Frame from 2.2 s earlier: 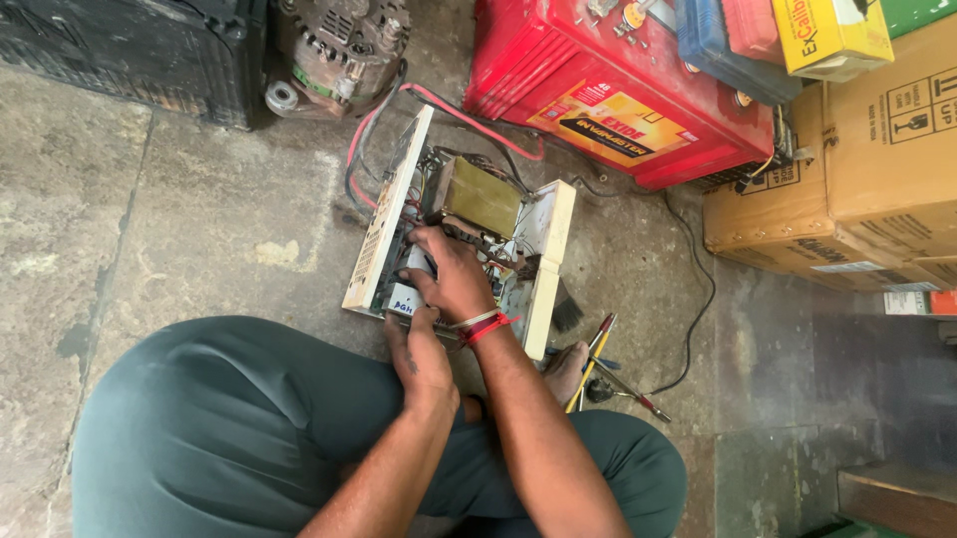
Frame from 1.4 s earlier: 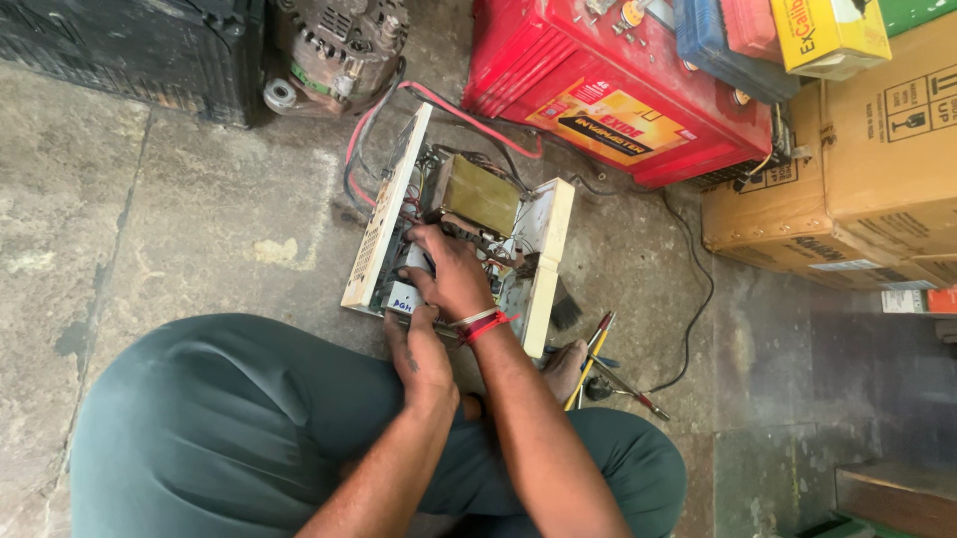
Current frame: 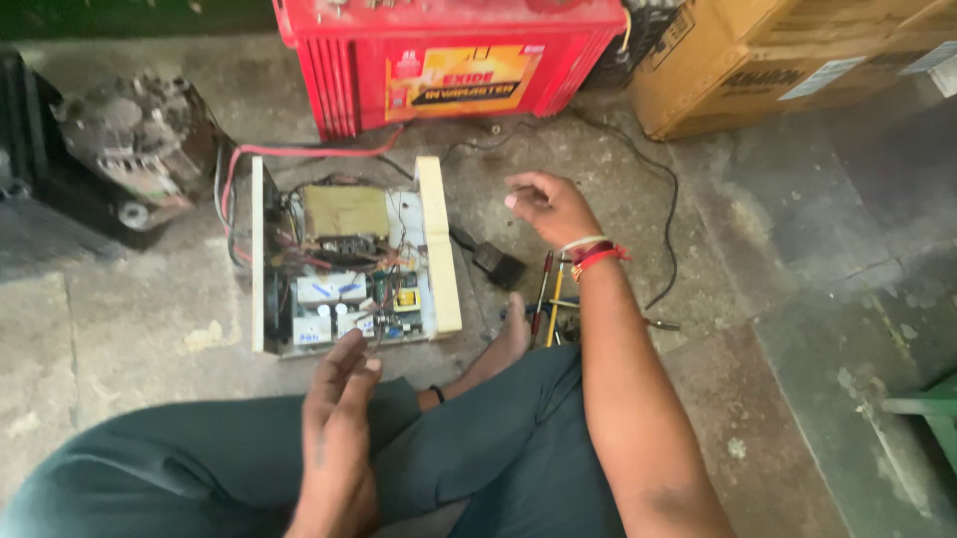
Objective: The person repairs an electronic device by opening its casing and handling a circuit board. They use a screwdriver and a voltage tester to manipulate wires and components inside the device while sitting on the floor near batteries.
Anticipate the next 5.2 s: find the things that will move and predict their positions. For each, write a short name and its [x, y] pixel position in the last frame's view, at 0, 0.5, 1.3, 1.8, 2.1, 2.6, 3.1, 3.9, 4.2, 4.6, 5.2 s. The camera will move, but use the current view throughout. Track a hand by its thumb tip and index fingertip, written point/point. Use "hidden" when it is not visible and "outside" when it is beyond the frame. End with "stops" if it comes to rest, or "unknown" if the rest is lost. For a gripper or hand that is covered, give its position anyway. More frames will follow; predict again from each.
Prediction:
long screwdriver with green handle and yellow shaft: [552, 326] [552, 326] [552, 326] [552, 326] [552, 326] [552, 326] [552, 326] [552, 326] [551, 314] [552, 262] [572, 202]
small red voltage tester: [541, 296] [541, 296] [541, 296] [541, 296] [541, 296] [541, 296] [541, 296] [541, 296] [543, 268] [561, 228] [485, 259]
left hand: [370, 366]/[356, 332] [332, 149]/[323, 143] [358, 18]/[367, 4] [399, 11]/[403, 12] [393, 1]/[395, 5] [408, 3]/[400, 11] unknown
right hand: [509, 205]/[508, 188] [495, 221]/[494, 203] [477, 220]/[478, 190] [472, 217]/[471, 185] [474, 214]/[474, 180] [499, 191]/[499, 166] [536, 156]/[535, 146] [574, 279]/[589, 282] [579, 263]/[586, 264] [620, 203]/[614, 205] [668, 177]/[654, 187]

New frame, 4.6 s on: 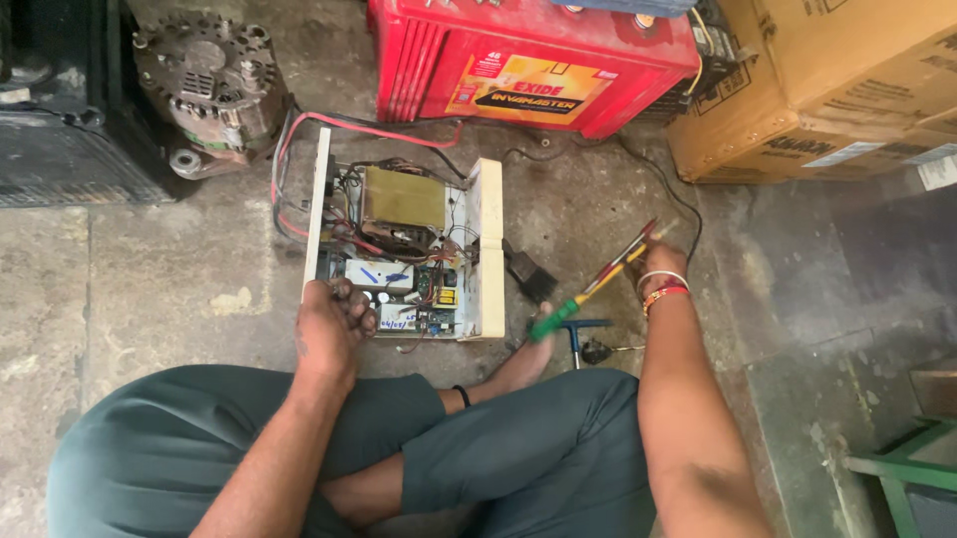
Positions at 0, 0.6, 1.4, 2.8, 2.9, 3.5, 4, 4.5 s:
long screwdriver with green handle and yellow shaft: [595, 287] [633, 233] [683, 173] [551, 426] [566, 435] outside outside [563, 395]
small red voltage tester: [621, 257] [545, 269] stops
left hand: [326, 282]/[342, 296] [325, 284]/[345, 296] [331, 268]/[350, 288] [232, 284]/[210, 279] [249, 282]/[224, 281] [320, 298]/[326, 297] [358, 337]/[360, 337] [340, 330]/[337, 330]
right hand: [648, 237]/[642, 238] [704, 222]/[685, 229] [658, 210]/[673, 183] [457, 342]/[446, 307] [458, 347]/[442, 313] [461, 359]/[449, 346] [490, 335]/[473, 315] [447, 330]/[445, 320]

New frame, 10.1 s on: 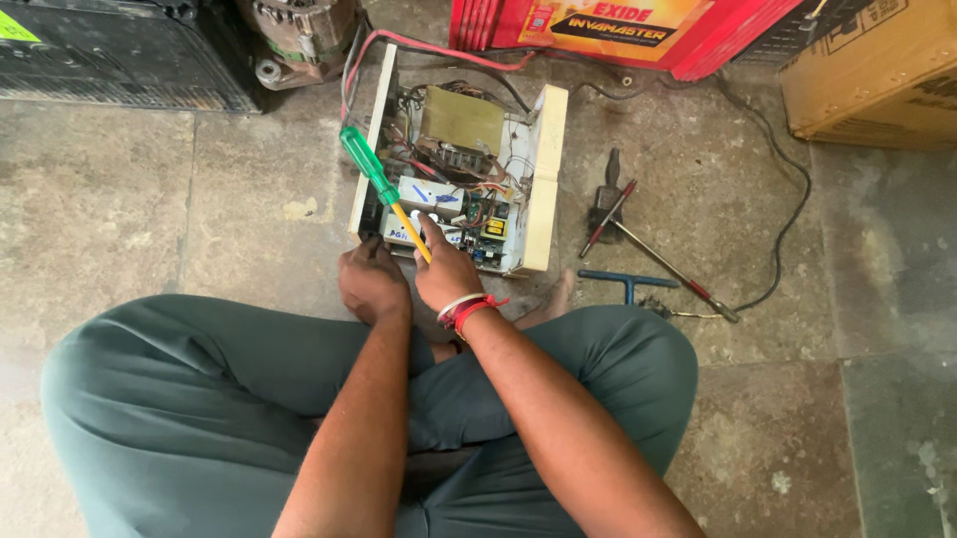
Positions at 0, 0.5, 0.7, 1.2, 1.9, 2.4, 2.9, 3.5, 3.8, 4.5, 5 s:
long screwdriver with green handle and yellow shaft: [398, 209] [398, 209] [398, 209] [399, 207] [406, 182] [412, 156] [378, 197] [357, 173] [350, 183] [357, 185] [349, 188]
right hand: [418, 255]/[425, 212] [416, 254]/[423, 212] [416, 254]/[423, 213] [416, 252]/[422, 212] [410, 224]/[405, 210] [379, 186]/[376, 176] [353, 215]/[351, 209] [337, 199]/[340, 194] [330, 203]/[333, 196] [336, 209]/[343, 200] [329, 213]/[325, 205]

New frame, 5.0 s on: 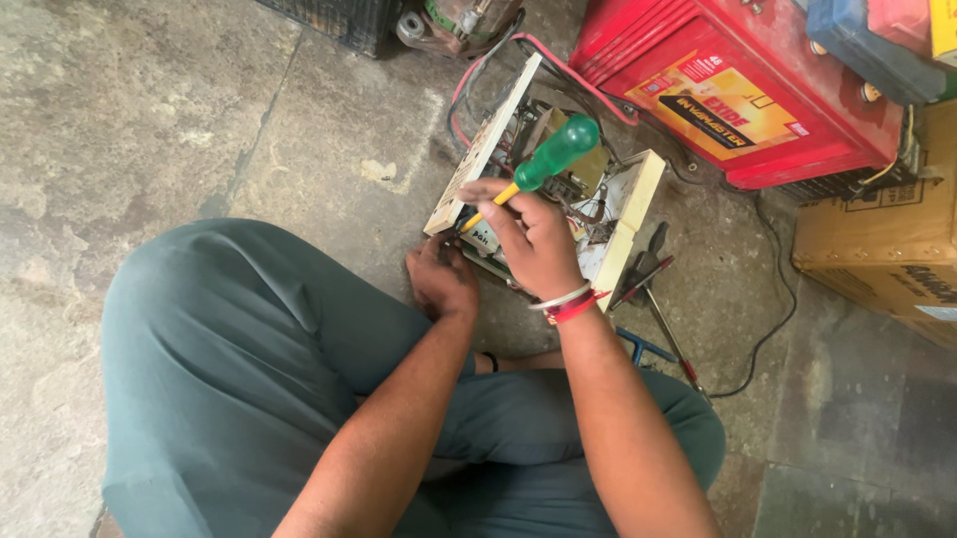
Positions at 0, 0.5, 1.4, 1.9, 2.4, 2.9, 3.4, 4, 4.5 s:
left hand: [453, 246]/[447, 235] [475, 218]/[463, 198] [519, 188]/[535, 156] [521, 189]/[513, 163] [517, 188]/[514, 161] [516, 189]/[511, 164] [518, 192]/[519, 171] [521, 192]/[520, 163] [521, 186]/[526, 145]
right hand: [483, 206]/[477, 195] [494, 199]/[491, 186] [494, 215]/[489, 193] [495, 210]/[502, 192] [496, 207]/[496, 193] [492, 211]/[495, 194] [491, 209]/[496, 194] [494, 208]/[506, 187] [496, 205]/[499, 185]

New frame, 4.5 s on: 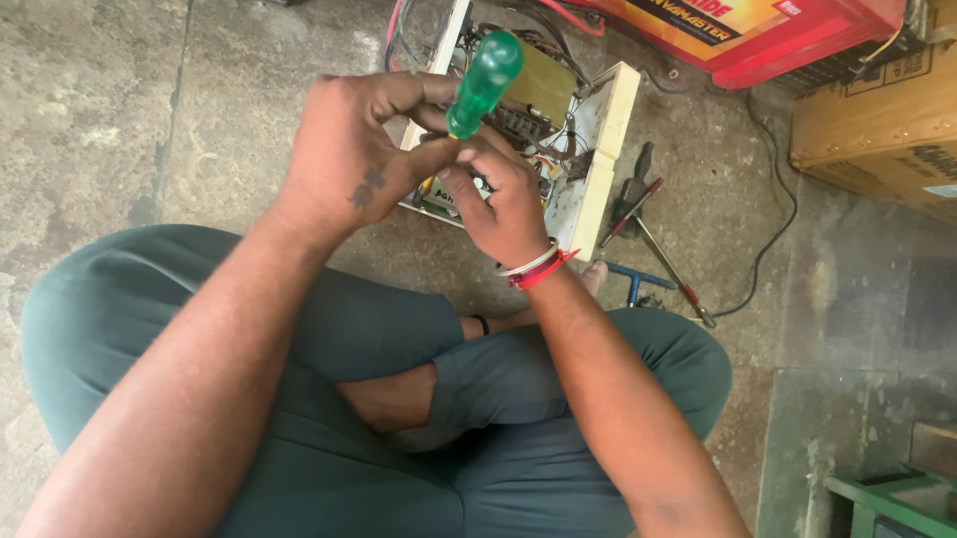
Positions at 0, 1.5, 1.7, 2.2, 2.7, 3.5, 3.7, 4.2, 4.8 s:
long screwdriver with green handle and yellow shaft: [455, 134] [900, 190] [926, 212] [680, 153] [619, 142] [636, 130] stops
left hand: [465, 150]/[462, 98] [460, 89]/[464, 68] [521, 155]/[527, 143] [522, 180]/[524, 180] [518, 170]/[528, 165] [513, 180]/[517, 176] [511, 173]/[512, 171] stops
right hand: [445, 172]/[443, 148] outside/[941, 186] [933, 205]/[927, 185] [649, 156]/[648, 145] [605, 142]/[600, 131] [621, 130]/[623, 123] stops

